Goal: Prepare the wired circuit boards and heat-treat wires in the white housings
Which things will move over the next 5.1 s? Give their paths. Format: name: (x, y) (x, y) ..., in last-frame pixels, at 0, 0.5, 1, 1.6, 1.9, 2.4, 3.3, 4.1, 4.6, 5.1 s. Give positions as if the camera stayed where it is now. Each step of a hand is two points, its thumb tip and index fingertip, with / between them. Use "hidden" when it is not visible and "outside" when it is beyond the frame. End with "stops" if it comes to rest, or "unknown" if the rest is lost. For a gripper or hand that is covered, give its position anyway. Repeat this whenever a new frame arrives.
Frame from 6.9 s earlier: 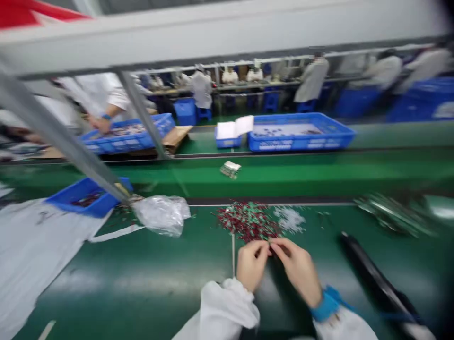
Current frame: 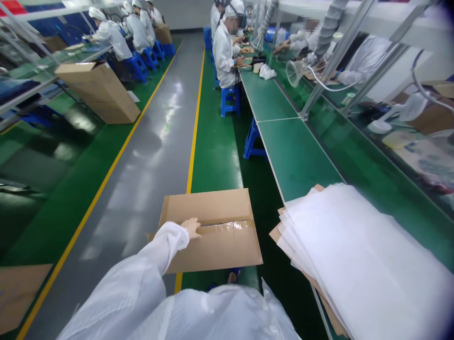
brown cardboard box: (209, 230) (204, 229) (205, 228) (207, 228) (209, 235) (206, 257) (204, 238) (205, 226) (202, 220) (209, 206)
yellow utility knife: hidden (258, 228) (257, 220) (261, 230) (266, 240) (239, 232) (221, 187) (221, 217) (262, 206) hidden
left hand: (201, 233)/(198, 229) (202, 233)/(199, 232) (202, 232)/(199, 232) (202, 232)/(199, 231) (195, 255)/(194, 255) (220, 335)/(214, 319) (198, 267)/(200, 267) (191, 235)/(187, 223) (192, 233)/(198, 223) (247, 197)/(245, 185)

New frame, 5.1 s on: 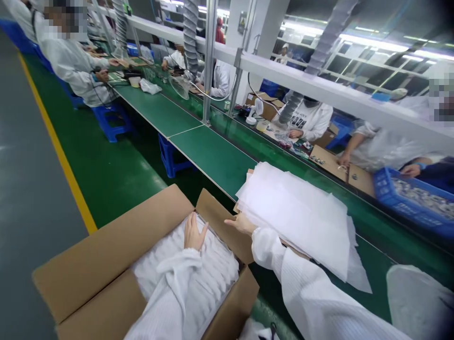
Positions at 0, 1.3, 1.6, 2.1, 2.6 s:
brown cardboard box: (163, 274) hidden (218, 196) (220, 193) hidden
right hand: (225, 219)/(232, 222) (254, 204)/(258, 197) (257, 201)/(258, 195) stops

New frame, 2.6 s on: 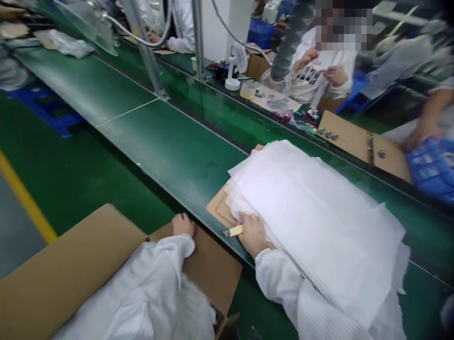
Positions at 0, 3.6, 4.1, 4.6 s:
yellow utility knife: (234, 231) (408, 297) stops
white foam sheet: (195, 312) hidden (314, 271) (309, 257)
right hand: (239, 222)/(238, 215) outside outside outside

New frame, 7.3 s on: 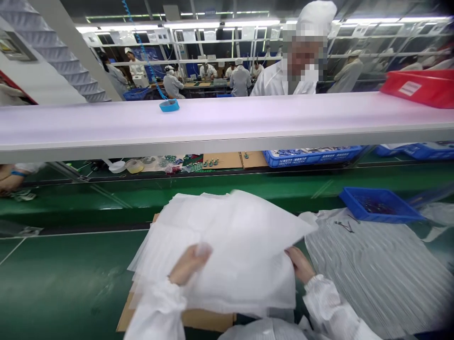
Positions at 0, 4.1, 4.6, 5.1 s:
white foam sheet: (238, 255) (195, 299) (191, 284) (201, 289)
left hand: (217, 257)/(218, 255) (129, 293)/(126, 292) (121, 274)/(104, 274) outside/(153, 325)

